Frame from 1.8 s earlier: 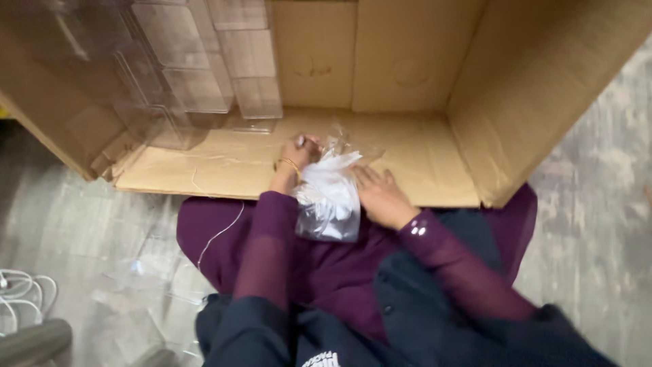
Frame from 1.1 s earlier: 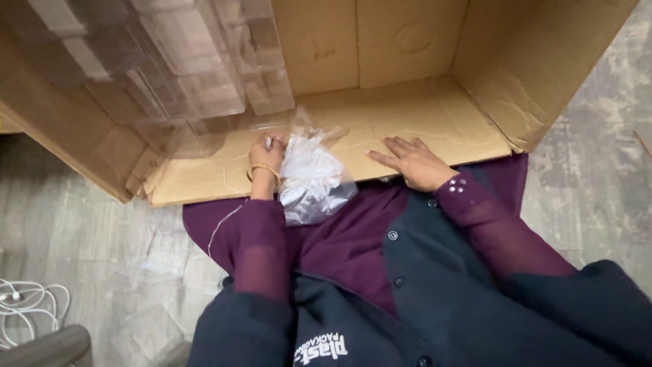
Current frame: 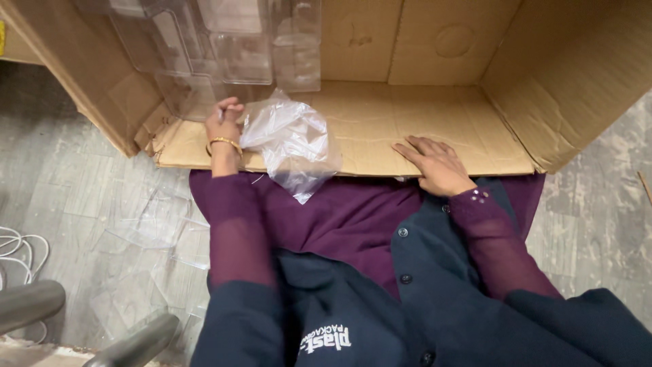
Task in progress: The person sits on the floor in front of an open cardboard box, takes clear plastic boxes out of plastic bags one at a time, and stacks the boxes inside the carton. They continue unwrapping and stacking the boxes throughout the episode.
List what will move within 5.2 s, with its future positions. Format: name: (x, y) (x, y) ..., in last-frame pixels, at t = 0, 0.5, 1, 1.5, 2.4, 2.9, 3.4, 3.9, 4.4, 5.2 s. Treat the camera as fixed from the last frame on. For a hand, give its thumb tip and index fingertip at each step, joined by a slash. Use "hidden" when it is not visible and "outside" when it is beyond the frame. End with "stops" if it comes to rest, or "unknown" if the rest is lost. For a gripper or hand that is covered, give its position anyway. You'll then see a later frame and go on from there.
crumpled clear plastic bag: (290, 143) (261, 161) (303, 151) (312, 147) (288, 167) (324, 174) (323, 176) (328, 168) (307, 181) (314, 207)
clear plastic box: outside outside outside outside (418, 70) (391, 63) stops
clear plastic box: (297, 25) (297, 25) (297, 25) (293, 28) (344, 24) (344, 24) (406, 78) (403, 99) stops
clear plastic box: (298, 69) (298, 69) (298, 69) (288, 73) (336, 64) (336, 64) (336, 64) (337, 65) (312, 97) (327, 123)
left hand: (233, 100)/(234, 94) (191, 140)/(195, 130) (258, 93)/(260, 86) (278, 94)/(267, 87) (270, 127)/(274, 122) (317, 95)/(313, 94) (310, 108)/(306, 99) (323, 98)/(312, 73) (287, 103)/(288, 96) (306, 110)/(321, 100)
right hand: (424, 177)/(395, 141) (414, 196)/(387, 157) (330, 24)/outside outside (444, 78)/(443, 80) (372, 41)/outside (422, 87)/(436, 54) (366, 85)/(356, 66) (359, 70)/(354, 59) (343, 166)/(350, 112)

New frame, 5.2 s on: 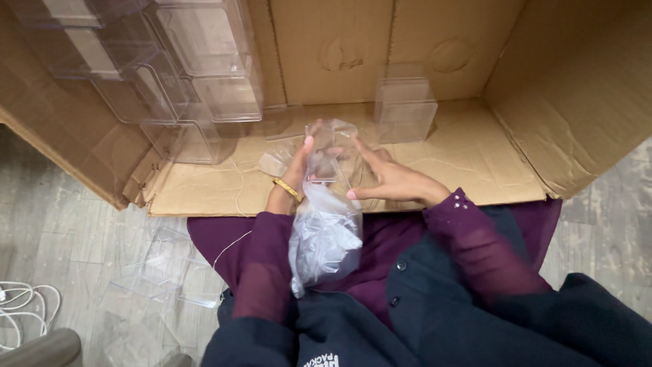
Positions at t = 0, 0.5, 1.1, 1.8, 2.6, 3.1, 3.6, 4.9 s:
crumpled clear plastic bag: (326, 240) (320, 239) (321, 243) (326, 241) (324, 241) (325, 241) (325, 241) (322, 183)
clear plastic box: (332, 153) (333, 156) (334, 154) (334, 157) (334, 156) (335, 157) (335, 156) (352, 92)
left hand: (308, 138)/(322, 123) (304, 132)/(332, 130) (309, 137)/(334, 134) (312, 137)/(336, 133) (311, 136)/(334, 134) (309, 139)/(332, 137) (309, 136)/(334, 138) (243, 118)/(252, 121)
right hand: (353, 195)/(355, 135) (357, 198)/(348, 141) (353, 194)/(349, 113) (353, 191)/(349, 112) (354, 192)/(350, 112) (352, 191)/(344, 113) (351, 192)/(342, 114) unknown

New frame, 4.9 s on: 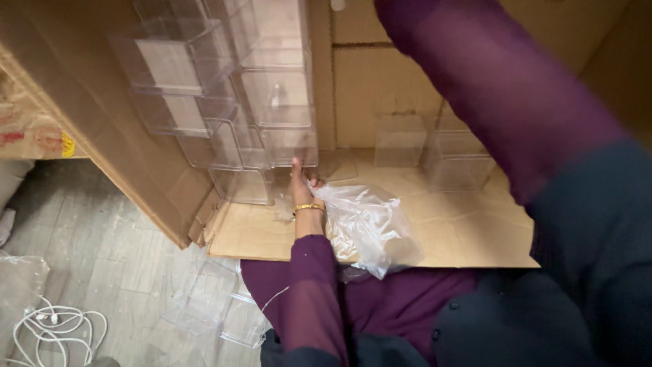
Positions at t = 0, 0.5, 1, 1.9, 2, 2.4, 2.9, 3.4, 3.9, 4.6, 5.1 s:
crumpled clear plastic bag: (367, 226) (367, 229) (361, 249) (340, 260) (345, 275) (346, 280) (348, 275) (379, 291) (423, 323) (418, 328) (420, 333)
clear plastic box: hidden hidden hidden (486, 188) (486, 188) (474, 187) (471, 183) (502, 172) (443, 225) (441, 255) (446, 256)
clear plastic box: hidden hidden (434, 95) (436, 208) stops
clear plastic box: (273, 36) (301, 39) (379, 118) (331, 61) stops
clear plastic box: (277, 97) (297, 103) (354, 142) (331, 102) stops
clear plastic box: (287, 146) (297, 150) (334, 157) (374, 162) stops
left hand: (295, 159)/(302, 162) (302, 160)/(309, 162) (331, 166)/(322, 162) (278, 198)/(275, 190) (290, 207)/(290, 196) (307, 211)/(305, 202) (316, 209)/(316, 199) (383, 232)/(382, 215) (445, 240)/(422, 173) (404, 228)/(420, 206) (415, 235)/(421, 208)

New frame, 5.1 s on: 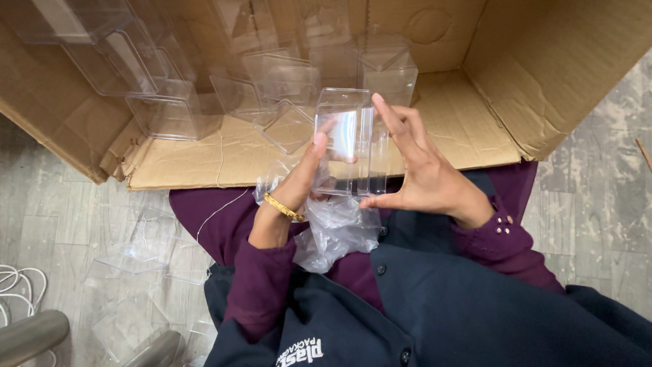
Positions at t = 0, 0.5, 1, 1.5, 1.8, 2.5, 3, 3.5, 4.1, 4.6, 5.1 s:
crumpled clear plastic bag: (334, 230) (336, 231) (333, 232) (357, 219) (362, 216) (290, 202) (297, 206) (295, 212) (306, 218) (310, 225) (308, 224)
clear plastic box: (348, 153) (352, 153) (352, 159) (366, 127) (374, 126) (392, 100) (397, 104) stops
clear plastic box: (326, 22) (326, 22) (326, 22) (326, 22) (326, 22) (326, 22) (328, 19) (323, 9) (275, 140) (298, 139) (304, 136)
left hand: (316, 133)/(336, 120) (319, 134)/(339, 123) (330, 142)/(342, 129) (385, 166)/(328, 120) (387, 170)/(334, 114) (267, 117)/(259, 109) (264, 118)/(265, 117) (260, 109)/(267, 99) (209, 137)/(284, 98) (224, 127)/(307, 100) (243, 125)/(311, 107)
right hand: (363, 213)/(377, 98) (366, 217)/(374, 103) (361, 222)/(376, 107) (362, 181)/(410, 89) (356, 180)/(425, 98) (397, 82)/(421, 60) (361, 35)/(361, 24) outside (369, 100)/(354, 86) (339, 181)/(340, 102) (347, 185)/(347, 96)

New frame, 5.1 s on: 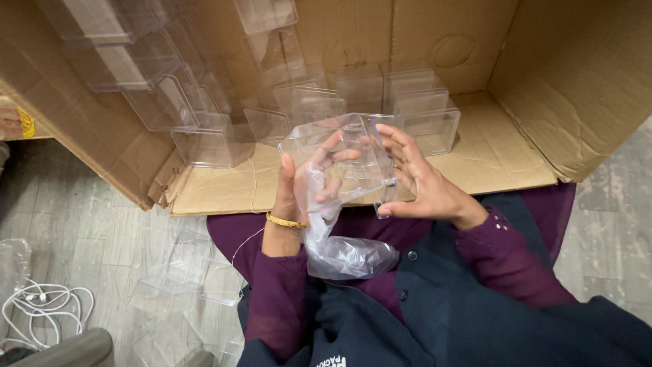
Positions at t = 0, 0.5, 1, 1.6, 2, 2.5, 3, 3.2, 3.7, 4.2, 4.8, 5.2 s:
crumpled clear plastic bag: (341, 252) (341, 257) (340, 256) (344, 258) (346, 260) (341, 249) (345, 256) (345, 255) (342, 249) (345, 236) (353, 233) (355, 231)
clear plastic box: (336, 165) (353, 170) (363, 170) (364, 172) (365, 173) (371, 156) (388, 164) (412, 155) (428, 148) (437, 153) stops
clear plastic bag: hidden hidden hidden hidden hidden hidden hidden hidden hidden hidden (367, 160) (377, 169)
left hand: (280, 158)/(342, 135) (317, 157)/(349, 151) (319, 158)/(344, 158) (324, 155)/(345, 153) (328, 154)/(351, 154) (350, 153)/(328, 137) (371, 178)/(346, 142) (368, 170)/(346, 126) (339, 158)/(328, 139) (317, 131)/(328, 120) (352, 144)/(357, 132) (361, 154)/(373, 162)
right hand: (380, 213)/(379, 125) (375, 219)/(375, 114) (377, 221)/(366, 130) (375, 222)/(367, 129) (373, 225)/(366, 129) (375, 199)/(365, 118) (397, 147)/(394, 123) (416, 146)/(426, 115) (419, 145)/(436, 115) (386, 157)/(389, 133) (378, 165)/(383, 160) (393, 152)/(388, 147)

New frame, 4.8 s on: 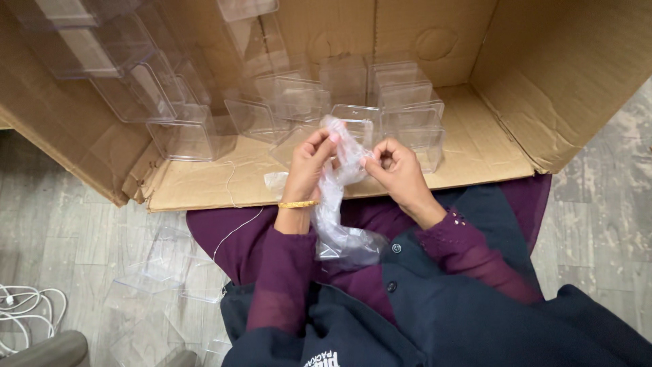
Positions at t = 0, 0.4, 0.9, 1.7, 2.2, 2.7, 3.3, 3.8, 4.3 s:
crumpled clear plastic bag: (338, 229) (340, 226) (343, 237) (365, 245) (352, 250) (345, 253) (342, 240) (339, 228) (343, 221)
clear plastic box: (419, 149) (419, 149) (419, 149) (419, 149) (404, 172) (403, 201) (371, 241) hidden hidden
clear plastic bag: (351, 155) (362, 164) (382, 184) (421, 167) (411, 186) (409, 211) (359, 240) hidden hidden
left hand: (337, 139)/(342, 127) (346, 149)/(358, 157) (336, 168)/(340, 178) (373, 147)/(378, 128) (364, 159)/(365, 134) (358, 172)/(365, 175) (352, 147)/(353, 161) (305, 130)/(315, 129) (279, 122)/(294, 117)
right hand: (363, 160)/(368, 156) (378, 148)/(373, 142) (430, 158)/(422, 186) (454, 135)/(441, 116) (439, 153)/(427, 125) (423, 165)/(417, 168) (384, 190)/(363, 191) (588, 224)/(595, 228) unknown

